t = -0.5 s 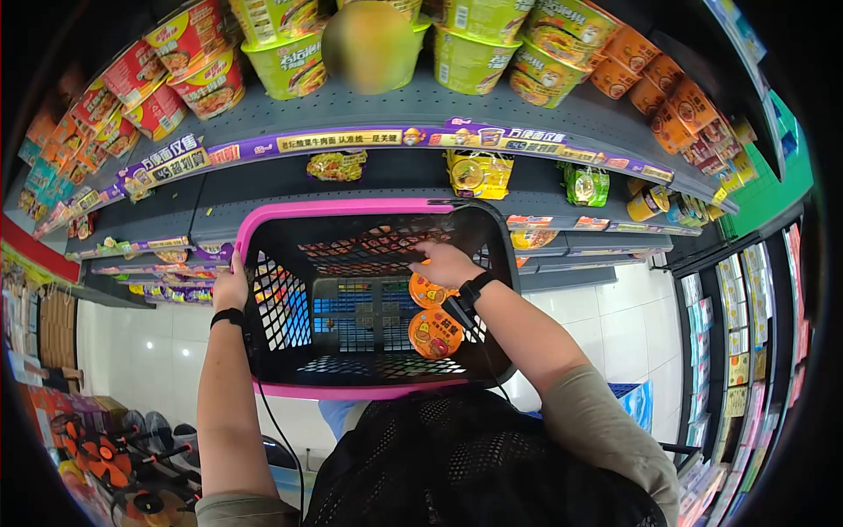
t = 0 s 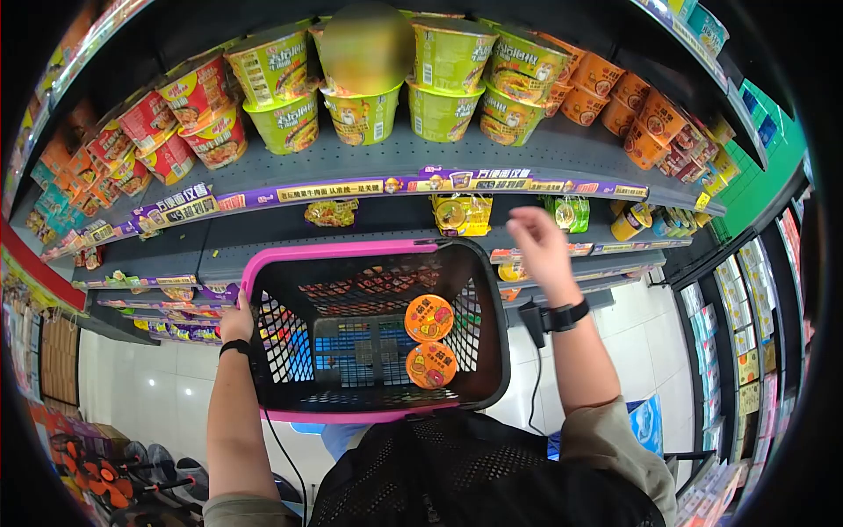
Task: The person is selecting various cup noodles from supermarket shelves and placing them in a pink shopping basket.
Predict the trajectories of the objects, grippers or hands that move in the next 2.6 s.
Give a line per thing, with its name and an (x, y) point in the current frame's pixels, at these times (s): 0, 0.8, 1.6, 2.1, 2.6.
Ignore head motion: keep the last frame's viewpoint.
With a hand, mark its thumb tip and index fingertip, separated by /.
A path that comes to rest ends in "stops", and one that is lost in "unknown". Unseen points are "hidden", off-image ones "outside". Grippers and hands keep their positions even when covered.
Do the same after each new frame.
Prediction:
pink-rimmed black shopping basket: (374, 329) (352, 336) (346, 334) (372, 335) (368, 336)
green noodle tub: (527, 69) hidden hidden (486, 216) (378, 318)
right hand: (524, 216)/(527, 206) (536, 66)/(560, 52) (588, 136)/(615, 115) (510, 261)/(531, 219) (403, 332)/(386, 310)

